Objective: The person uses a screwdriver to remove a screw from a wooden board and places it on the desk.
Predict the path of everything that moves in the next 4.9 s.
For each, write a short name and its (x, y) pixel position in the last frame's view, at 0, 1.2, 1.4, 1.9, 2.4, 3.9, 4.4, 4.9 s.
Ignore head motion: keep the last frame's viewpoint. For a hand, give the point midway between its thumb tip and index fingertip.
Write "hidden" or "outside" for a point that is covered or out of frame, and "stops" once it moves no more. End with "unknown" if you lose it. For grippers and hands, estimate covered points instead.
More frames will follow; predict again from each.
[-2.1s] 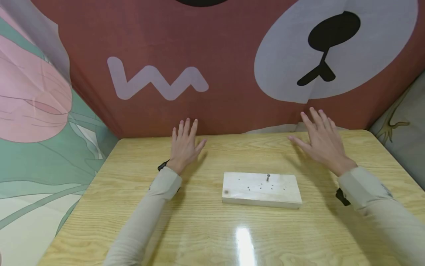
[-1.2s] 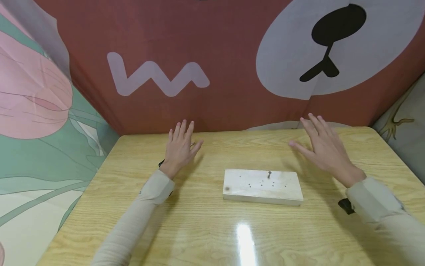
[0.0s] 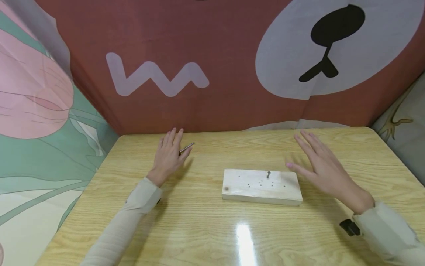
left hand: (188, 139) (182, 145) (181, 146) (182, 150) (182, 155) (175, 157) (179, 153) (186, 153)
right hand: (293, 150) (291, 169) (290, 172) (288, 181) (286, 187) stops

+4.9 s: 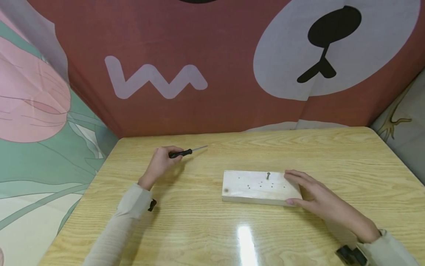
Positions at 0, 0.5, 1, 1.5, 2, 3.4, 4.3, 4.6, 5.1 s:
black-handled screwdriver: (187, 152) (193, 152) (196, 151) (198, 150) (203, 147) (219, 145) (240, 145) (247, 145) (262, 150)
left hand: (185, 154) (191, 153) (195, 153) (197, 151) (200, 147) (221, 138) (243, 137) (250, 138) (266, 142)

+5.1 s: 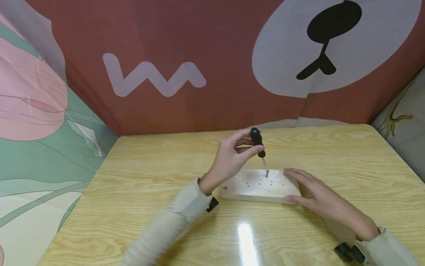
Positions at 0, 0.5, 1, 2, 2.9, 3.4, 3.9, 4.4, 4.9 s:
black-handled screwdriver: (260, 149) (264, 150) (268, 148) (270, 150) (268, 149) stops
left hand: (265, 140) (270, 143) (275, 142) (274, 142) (272, 144) stops

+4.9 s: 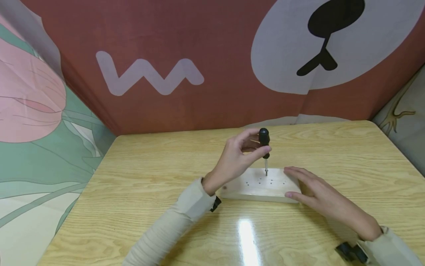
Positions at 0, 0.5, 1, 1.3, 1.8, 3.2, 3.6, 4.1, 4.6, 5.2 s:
black-handled screwdriver: (265, 149) (262, 149) (263, 150) (266, 148) (268, 149) (268, 147) (268, 148) (267, 150) (268, 150) (256, 145)
left hand: (271, 143) (272, 143) (272, 142) (275, 141) (275, 145) (271, 141) (273, 143) (272, 145) (272, 146) (258, 140)

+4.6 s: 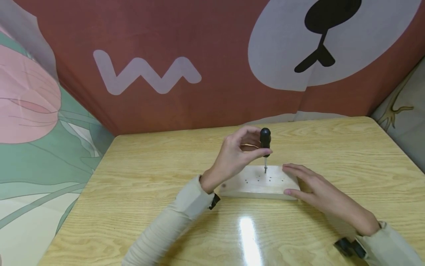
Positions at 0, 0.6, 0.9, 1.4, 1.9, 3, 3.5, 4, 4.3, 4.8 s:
black-handled screwdriver: (266, 149) (253, 143) (244, 141) (239, 140) (235, 141) (229, 142) (225, 144) (218, 145) (214, 146) (211, 147)
small metal screw: (266, 170) (263, 171) (263, 171) (263, 171) (263, 171) (266, 167) (276, 162) (293, 159) (302, 158) (309, 163)
left hand: (270, 144) (255, 138) (247, 136) (240, 138) (236, 139) (230, 141) (224, 143) (215, 145) (211, 147) (208, 148)
right hand: (285, 179) (284, 179) (283, 177) (269, 173) (263, 171) (266, 170) (276, 165) (293, 160) (300, 160) (309, 164)

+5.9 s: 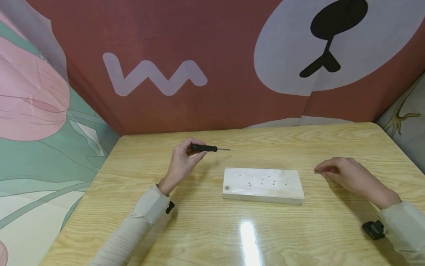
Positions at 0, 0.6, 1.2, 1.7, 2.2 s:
black-handled screwdriver: (210, 149) (202, 145) (196, 144) (197, 149) (197, 150)
left hand: (207, 149) (199, 144) (193, 146) (193, 151) (193, 154)
right hand: (321, 172) (321, 163) (318, 160) (315, 156) (309, 150)

